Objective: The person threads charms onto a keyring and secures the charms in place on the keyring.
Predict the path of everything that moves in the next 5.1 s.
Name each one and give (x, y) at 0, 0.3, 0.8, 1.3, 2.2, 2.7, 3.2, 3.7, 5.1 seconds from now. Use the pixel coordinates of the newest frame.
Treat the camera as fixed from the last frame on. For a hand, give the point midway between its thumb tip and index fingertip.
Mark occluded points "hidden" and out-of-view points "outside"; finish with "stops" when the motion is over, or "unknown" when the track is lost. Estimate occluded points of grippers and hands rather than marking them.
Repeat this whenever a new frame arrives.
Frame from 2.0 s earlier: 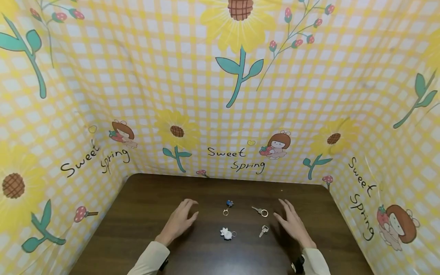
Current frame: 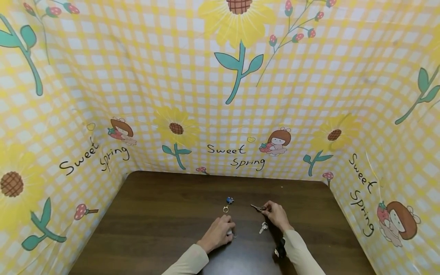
white cartoon charm: hidden hidden hidden (223, 228) (226, 215) (228, 208) (232, 206) (231, 202) (237, 209)
gold keyring with key: (260, 209) (260, 209) (261, 206) (261, 200) (253, 188) (248, 185) (247, 186) (241, 189) (245, 191)
left hand: (225, 232) (224, 230) (225, 226) (222, 220) (220, 203) (224, 190) (227, 184) (226, 183) (230, 188)
right hand: (255, 210) (255, 209) (254, 202) (253, 196) (246, 183) (242, 179) (239, 180) (233, 184) (233, 186)

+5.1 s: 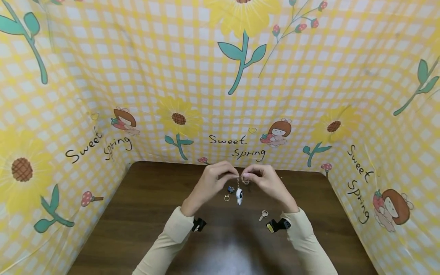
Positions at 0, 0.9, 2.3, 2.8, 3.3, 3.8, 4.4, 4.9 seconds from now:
white cartoon charm: (239, 196) (237, 187) (237, 184) (238, 185) (236, 189) stops

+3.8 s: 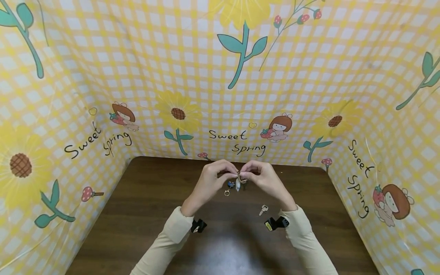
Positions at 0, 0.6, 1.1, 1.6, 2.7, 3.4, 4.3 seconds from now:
white cartoon charm: (238, 185) (236, 184) (235, 185) (235, 183) (234, 185) (229, 188) (230, 187)

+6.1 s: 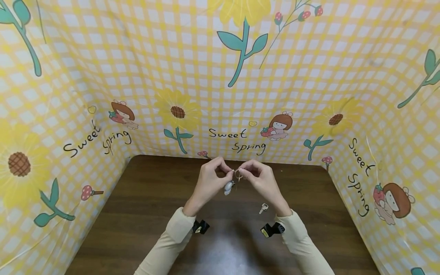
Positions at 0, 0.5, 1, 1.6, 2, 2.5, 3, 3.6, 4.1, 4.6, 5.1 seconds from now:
white cartoon charm: (228, 188) (230, 187) (228, 187) (230, 188) (235, 186) (231, 184) (234, 180) stops
left hand: (224, 172) (225, 173) (224, 172) (226, 168) (233, 173) (230, 171) stops

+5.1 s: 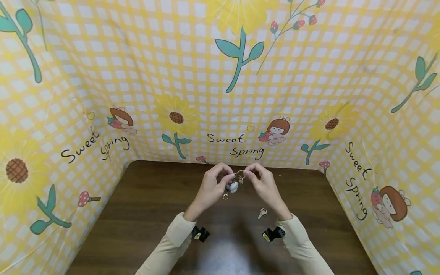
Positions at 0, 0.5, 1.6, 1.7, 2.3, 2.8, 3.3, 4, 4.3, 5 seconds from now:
white cartoon charm: (234, 186) (236, 191) (236, 195) (235, 193) (250, 195) (267, 196) (275, 199) (281, 201) stops
gold keyring with key: (240, 176) (240, 175) (242, 186) (243, 185) (253, 178) (272, 181) (281, 189) (291, 201) (292, 204) (293, 205)
left hand: (227, 175) (227, 178) (228, 179) (227, 178) (220, 179) (206, 180) (204, 183) (204, 185) (204, 187) (213, 190)
right hand: (237, 171) (237, 171) (236, 180) (236, 180) (248, 174) (267, 178) (276, 186) (285, 199) (286, 200) (260, 200)

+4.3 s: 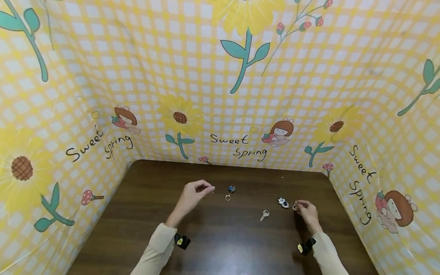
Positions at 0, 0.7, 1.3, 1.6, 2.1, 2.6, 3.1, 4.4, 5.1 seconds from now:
small silver key: (265, 215) (265, 215) (265, 216) (265, 216) hidden hidden hidden (265, 217) (264, 202)
left hand: (207, 188) (216, 191) (222, 201) (220, 203) (222, 201) (218, 201) (215, 201) (214, 200) (220, 187)
right hand: (289, 202) (262, 202) (252, 216) (252, 217) (252, 217) (252, 216) (253, 218) (260, 217) (256, 198)

